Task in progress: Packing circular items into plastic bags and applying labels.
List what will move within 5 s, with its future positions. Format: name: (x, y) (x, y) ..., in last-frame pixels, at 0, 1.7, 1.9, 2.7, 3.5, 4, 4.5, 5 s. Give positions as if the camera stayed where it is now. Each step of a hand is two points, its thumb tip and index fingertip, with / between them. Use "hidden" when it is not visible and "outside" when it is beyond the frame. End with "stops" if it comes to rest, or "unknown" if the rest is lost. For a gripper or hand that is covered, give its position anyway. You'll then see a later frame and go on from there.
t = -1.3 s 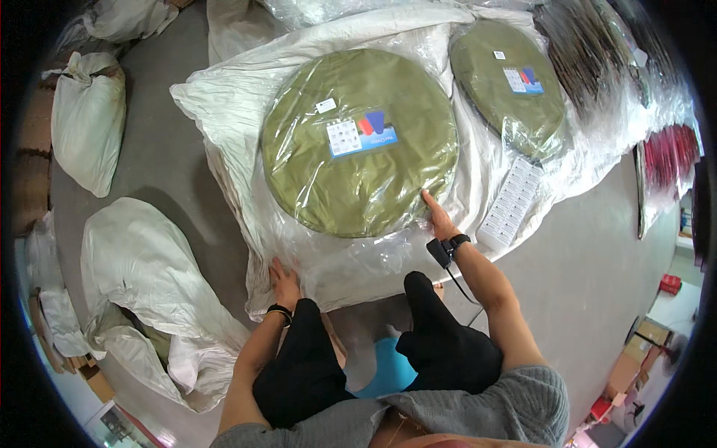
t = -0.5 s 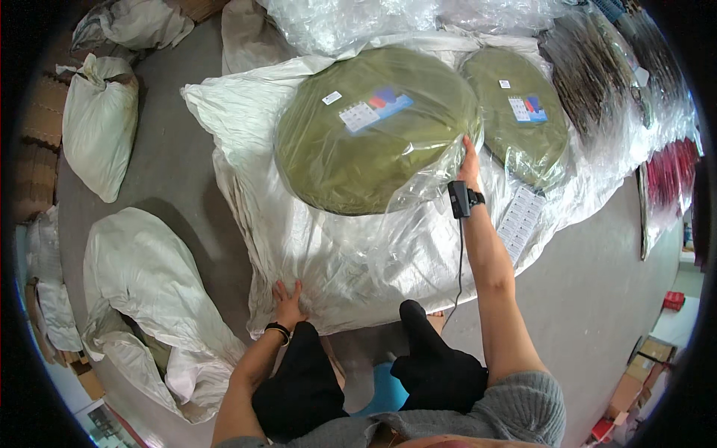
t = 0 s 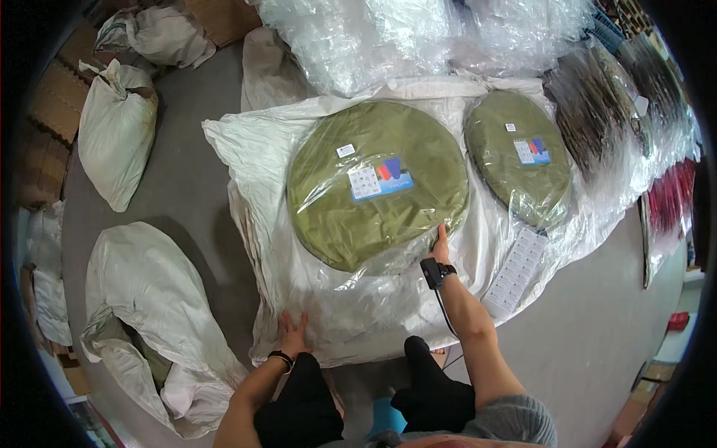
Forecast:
olive round pouch in clear bag, with white sticker: (378, 184) (364, 184) (342, 161) (375, 180) (375, 181) (382, 182) stops
right hand: (441, 222)/(426, 221) (431, 223)/(416, 222) (401, 218)/(410, 208) (449, 224)/(437, 223) (429, 283)/(429, 259) (421, 238)/(415, 248) (427, 233)/(427, 241) (424, 230)/(421, 241)

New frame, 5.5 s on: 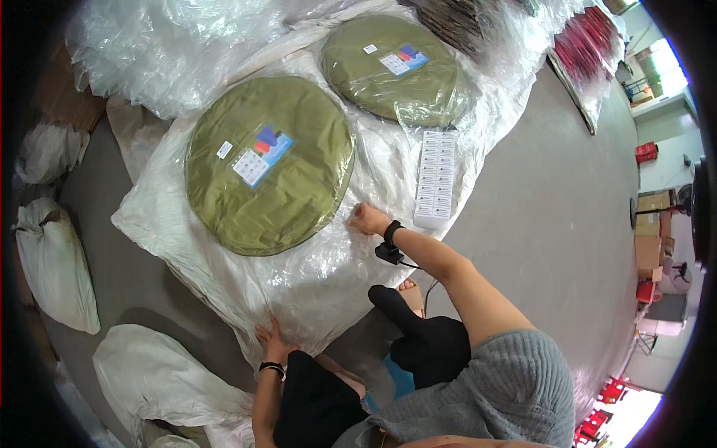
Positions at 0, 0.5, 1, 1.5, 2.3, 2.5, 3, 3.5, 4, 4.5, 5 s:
olive round pouch with dark straps in clear bag: hidden hidden hidden hidden hidden hidden (185, 403) (188, 392) (173, 405) (146, 423) outside
left hand: (300, 347)/(272, 318) (301, 346)/(273, 317) (300, 347)/(271, 317) (302, 356)/(271, 326) (241, 409)/(227, 403) (233, 435)/(215, 435) (237, 411)/(236, 408) (222, 415)/(211, 415) (188, 428)/(189, 420) (160, 447)/(162, 441) outside
right hand: (348, 220)/(359, 217) (329, 227)/(312, 202) (359, 165)/(359, 134) (355, 123)/(365, 97) (439, 285)/(435, 274) (464, 289)/(462, 279) (481, 299)/(480, 294) (478, 292)/(476, 290) (482, 296)/(480, 294) outside/(415, 447) outside

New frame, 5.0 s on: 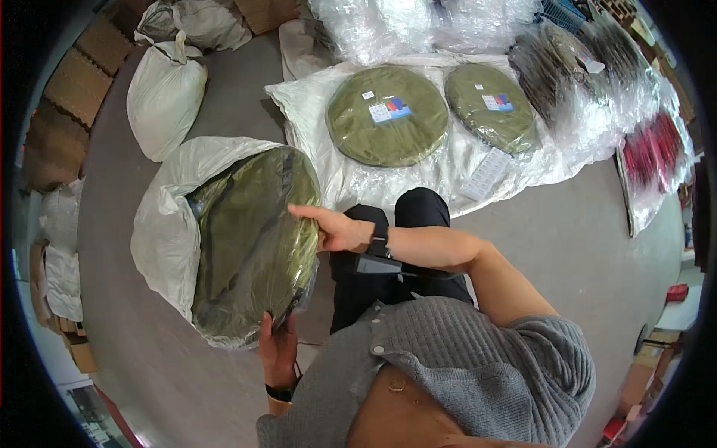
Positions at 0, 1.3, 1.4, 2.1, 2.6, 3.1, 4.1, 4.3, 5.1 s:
olive round pouch with dark straps in clear bag: (253, 244) (382, 63) (385, 70) (385, 93) (396, 90) (351, 91) (374, 102) (409, 116) (444, 134)
left hand: (259, 316)/(267, 302) (240, 213)/(240, 197) (241, 214)/(237, 199) (280, 239)/(279, 231) (173, 211)/(178, 182) (149, 185)/(149, 171) (215, 182)/(231, 165) (292, 177)/(314, 165) outside
right hand: (294, 208)/(285, 222) (541, 163)/(539, 151) (540, 165)/(537, 154) (554, 164)/(539, 154) (552, 164)/(536, 168) (481, 215)/(479, 184) (571, 144)/(566, 125) (651, 116)/(638, 60) (650, 187)/(634, 146)

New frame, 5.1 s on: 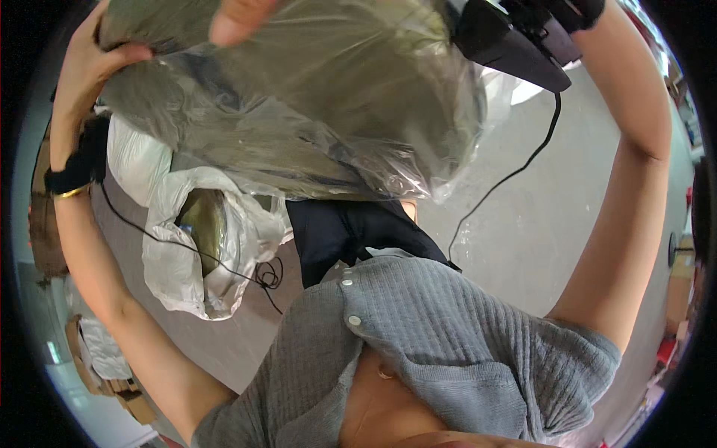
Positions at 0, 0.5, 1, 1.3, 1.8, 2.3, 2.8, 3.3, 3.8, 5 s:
olive round pouch with dark straps in clear bag: (297, 90) (329, 83) (268, 226) (279, 158) (250, 43) (271, 54) (254, 56) (248, 55) (263, 58) (257, 58)
left hand: (136, 51)/outside (71, 105)/(71, 85) (114, 258)/(120, 248) (180, 226)/(194, 216) (145, 178)/(156, 157) (133, 168)/(142, 151) (88, 131)/(106, 112) (128, 149)/(139, 140) (130, 157)/(142, 146) (108, 143)/(129, 146)
right hand: (256, 17)/outside (488, 153)/(470, 156) (359, 85)/(343, 83) (385, 83)/(377, 63) (449, 36)/(438, 34) (451, 59)/(432, 52) outside outside outside (478, 17)/(471, 8)

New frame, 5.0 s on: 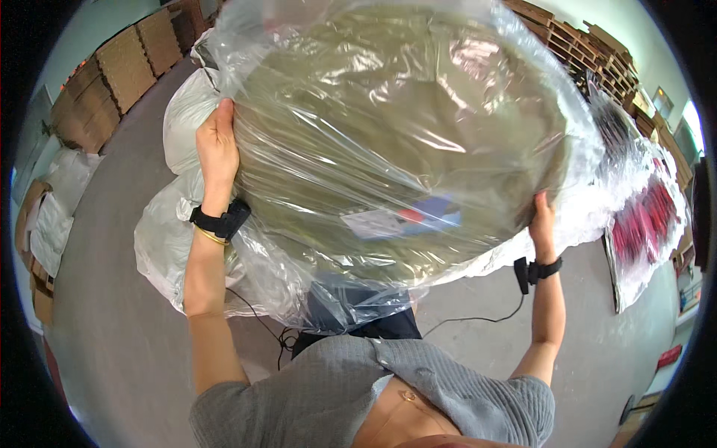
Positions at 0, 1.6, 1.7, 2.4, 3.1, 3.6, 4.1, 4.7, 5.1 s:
olive round pouch with dark straps in clear bag: (394, 143) (424, 164) (422, 163) (377, 238) (390, 193) (391, 235) (379, 209) (375, 269) (372, 263)
left hand: (228, 103)/(237, 123) (299, 231)/(304, 228) (296, 232)/(301, 227) (293, 215)/(293, 210) (311, 185)/(315, 192) (306, 220)/(315, 218) (235, 206)/(245, 202) (224, 302)/(228, 304) (300, 255)/(301, 245)
right hand: (545, 188)/(541, 176) (544, 201)/(528, 189) (543, 199)/(527, 187) (478, 240)/(470, 243) (468, 207)/(462, 213) (468, 218)/(451, 224) (507, 206)/(502, 195) (470, 243)/(456, 257) (465, 242)/(458, 248)

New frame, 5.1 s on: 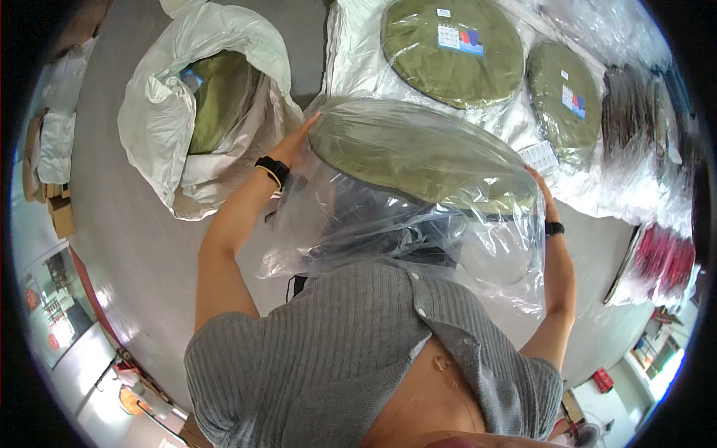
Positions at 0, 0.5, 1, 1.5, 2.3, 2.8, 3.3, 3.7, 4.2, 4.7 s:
olive round pouch with dark straps in clear bag: (420, 159) (413, 161) (384, 150) (396, 161) (382, 158) (380, 156) (383, 153) (384, 148) stops
left hand: (322, 139)/(324, 117) (332, 159)/(322, 140) (325, 99)/(317, 95) (292, 106)/(289, 100) (322, 136)/(312, 130) (307, 145)/(308, 140) (307, 141)/(301, 127) (307, 127)/(308, 122) (323, 133)/(319, 126) (321, 131)/(317, 124)
right hand: (535, 170)/(523, 168) (536, 150)/(535, 127) (411, 166)/(424, 157) (416, 104)/(426, 105) (396, 121)/(406, 116) (399, 117)/(407, 109) stops

